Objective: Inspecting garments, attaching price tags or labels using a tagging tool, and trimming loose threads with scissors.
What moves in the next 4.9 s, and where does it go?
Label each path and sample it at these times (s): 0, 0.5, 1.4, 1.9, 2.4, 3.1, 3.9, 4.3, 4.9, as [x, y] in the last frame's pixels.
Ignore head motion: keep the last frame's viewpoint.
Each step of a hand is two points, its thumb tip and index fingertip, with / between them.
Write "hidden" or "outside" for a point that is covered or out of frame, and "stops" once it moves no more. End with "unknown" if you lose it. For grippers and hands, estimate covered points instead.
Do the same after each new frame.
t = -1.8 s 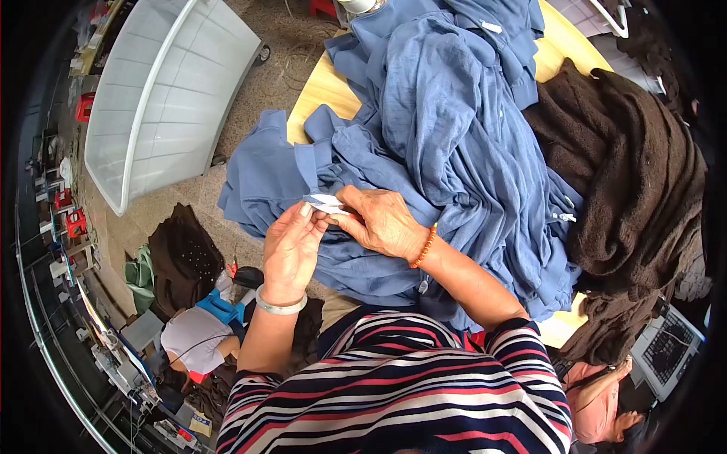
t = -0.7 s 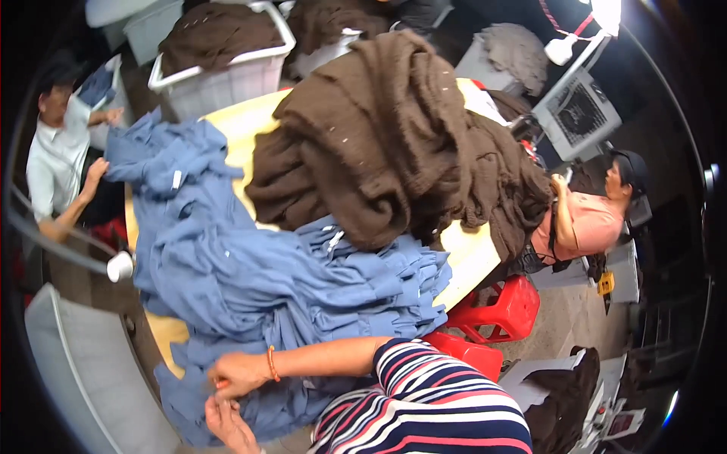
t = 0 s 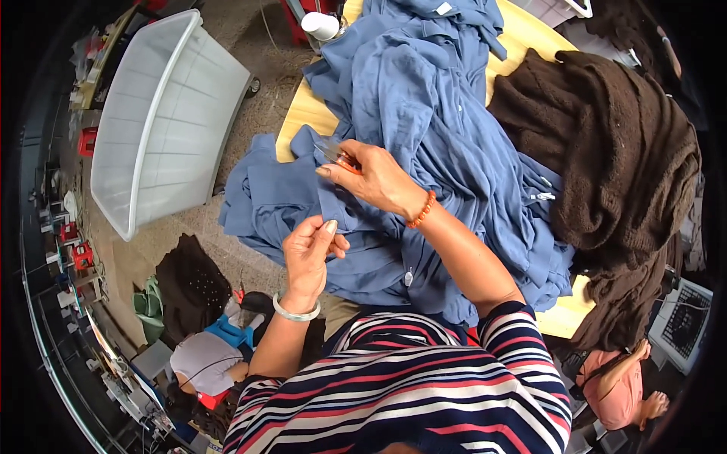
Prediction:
orange-handled thread snips: [340, 159] [352, 215] [351, 201] [342, 222] [359, 217] [357, 215] [450, 149] [482, 127] [417, 162]
blue buttoned shirt: [375, 216] [377, 210] [375, 217] [378, 209] [376, 204] [377, 203] [409, 167] [423, 177] [447, 190]
left hand: [333, 225]/[338, 220] [331, 220]/[336, 214] [300, 210]/[301, 208] [305, 210]/[302, 210] [305, 205]/[303, 205] [301, 206]/[302, 207] [508, 220]/[511, 206] [381, 180]/[353, 156] [481, 273]/[486, 259]
right hand: [327, 172]/[345, 166] [352, 224]/[367, 216] [347, 214]/[351, 201] [352, 227]/[337, 208] [365, 221]/[362, 208] [351, 230]/[365, 217] [445, 143]/[453, 149] [482, 132]/[481, 120] [404, 163]/[391, 158]

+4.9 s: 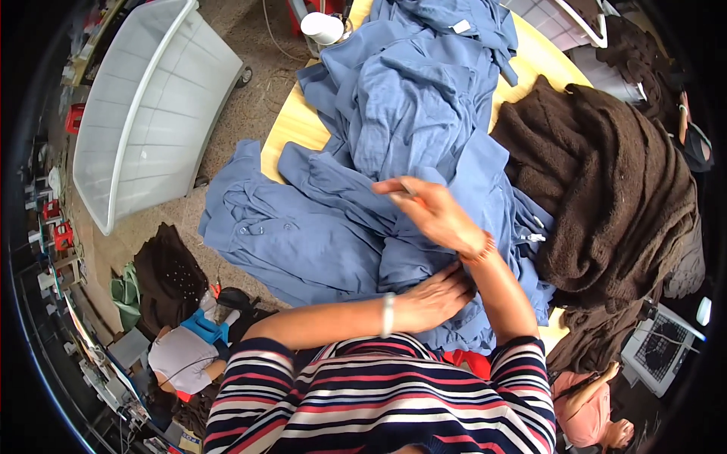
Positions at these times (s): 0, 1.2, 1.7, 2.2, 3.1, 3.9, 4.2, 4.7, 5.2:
orange-handled thread snips: [411, 197] [366, 308] [413, 315] [456, 308] [398, 328] [391, 278] [390, 276] [389, 276] [385, 272]
blue buttoned shirt: [437, 221] [412, 246] [417, 255] [423, 256] [410, 257] [416, 257] stops
left hand: [462, 307]/[468, 294] [329, 253]/[319, 241] [379, 311]/[379, 309] [438, 313]/[441, 308] [383, 274]/[379, 264] [367, 270]/[366, 268] [367, 270]/[365, 267] [363, 270]/[362, 267] [369, 276]/[367, 274]
right hand: [397, 198]/[384, 190] [376, 306]/[377, 300] [387, 327]/[390, 293] [434, 313]/[433, 293] [402, 324]/[395, 308] [393, 290]/[406, 285] [391, 290]/[404, 284] stops

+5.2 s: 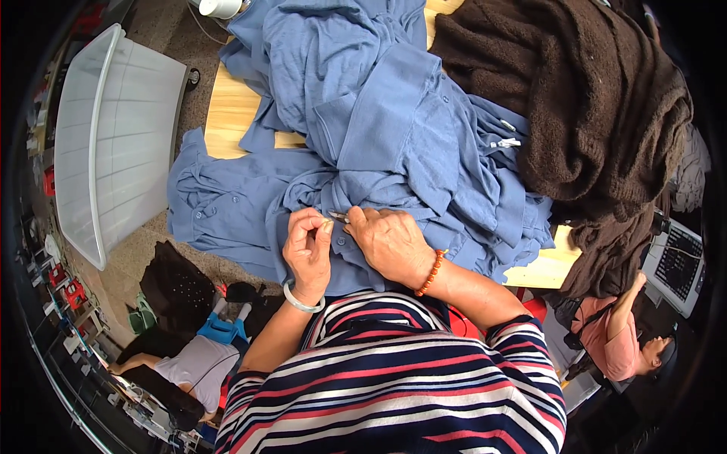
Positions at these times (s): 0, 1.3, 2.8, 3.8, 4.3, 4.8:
orange-handled thread snips: [342, 217] [370, 231] [356, 219] [384, 195] [375, 176] [376, 177]
left hand: [327, 226]/[324, 224] [346, 230]/[345, 211] [338, 222]/[338, 217] [354, 240]/[350, 233] [340, 218]/[321, 197] [339, 202]/[339, 194]
right hand: [350, 230]/[364, 226] [377, 241]/[380, 232] [363, 235]/[377, 225] [382, 208]/[396, 197] [367, 185]/[369, 177] [368, 187]/[369, 181]

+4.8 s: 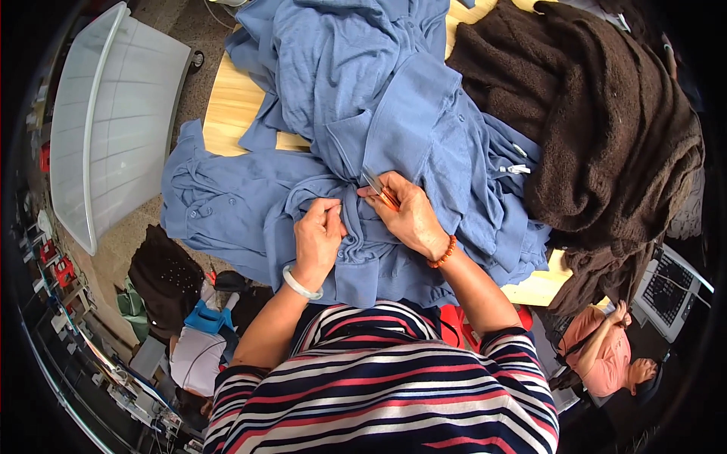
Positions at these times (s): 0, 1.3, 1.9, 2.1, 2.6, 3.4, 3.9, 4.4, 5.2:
orange-handled thread snips: [379, 190] [350, 202] [367, 187] [387, 188] [396, 197] [411, 205] [397, 289] [434, 259] [481, 234]
blue buttoned shirt: [373, 193] [373, 186] [374, 186] [376, 192] [376, 197] [379, 198] [390, 197] [403, 216] [420, 221]
left hand: [339, 210]/[339, 202] [335, 212]/[337, 210] [292, 230]/[295, 228] [234, 240]/[242, 240] [354, 260]/[347, 250] [390, 307]/[371, 306] [391, 284]/[397, 275] [381, 253]/[391, 236] [403, 243]/[409, 241]
right hand: [370, 199]/[372, 193] [357, 209]/[366, 202] [367, 198]/[376, 187] [376, 200]/[392, 186] [385, 206]/[399, 193] [399, 213]/[406, 205] [385, 298]/[403, 271] [419, 269]/[422, 278] [463, 245]/[484, 229]

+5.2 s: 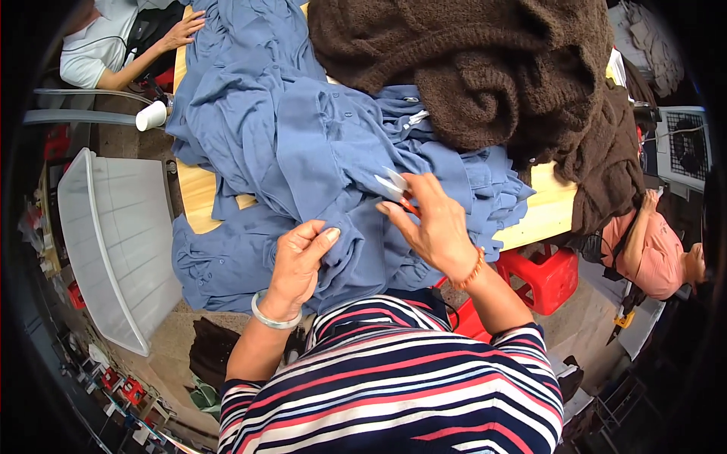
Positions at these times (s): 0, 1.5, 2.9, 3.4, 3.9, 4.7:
orange-handled thread snips: [400, 193] [392, 195] [348, 216] [374, 190] [325, 233] [372, 218]
blue buttoned shirt: [341, 210] [337, 205] [337, 203] [335, 204] [337, 204] [324, 205]
left hand: [334, 234]/[341, 231] [333, 234]/[336, 224] [319, 219]/[330, 221] [319, 229]/[316, 224] [306, 228]/[313, 224] [299, 232]/[305, 228]
right hand: [387, 211]/[400, 187] [367, 206]/[394, 209] [340, 227]/[352, 215] [354, 205]/[372, 203] [330, 247]/[340, 225] [350, 235]/[367, 205]

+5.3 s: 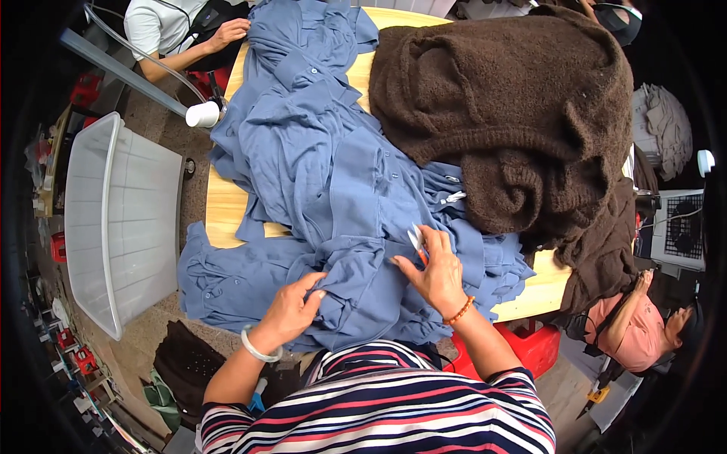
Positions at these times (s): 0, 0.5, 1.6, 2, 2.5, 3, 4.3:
orange-handled thread snips: [420, 246] [409, 282] [365, 152] [385, 211] [387, 258] [541, 247] [298, 332]
blue buttoned shirt: [361, 250] [364, 235] [320, 181] [323, 164] [348, 175] [337, 198] [323, 203]
blue buttoned shirt: [256, 278] [256, 278] [256, 278] [256, 278] [256, 278] [256, 278] [231, 308]
left hand: [323, 293]/[326, 277] [354, 300]/[346, 256] [272, 137]/[261, 136] [220, 128]/[220, 125] [332, 147]/[300, 110] [300, 179]/[283, 154] [263, 338]/[257, 322]
right hand: [399, 257]/[417, 240] [388, 294]/[393, 286] [356, 152]/[353, 140] [377, 217]/[377, 192] [405, 267]/[394, 239] [534, 243]/[527, 226] [282, 345]/[283, 322]

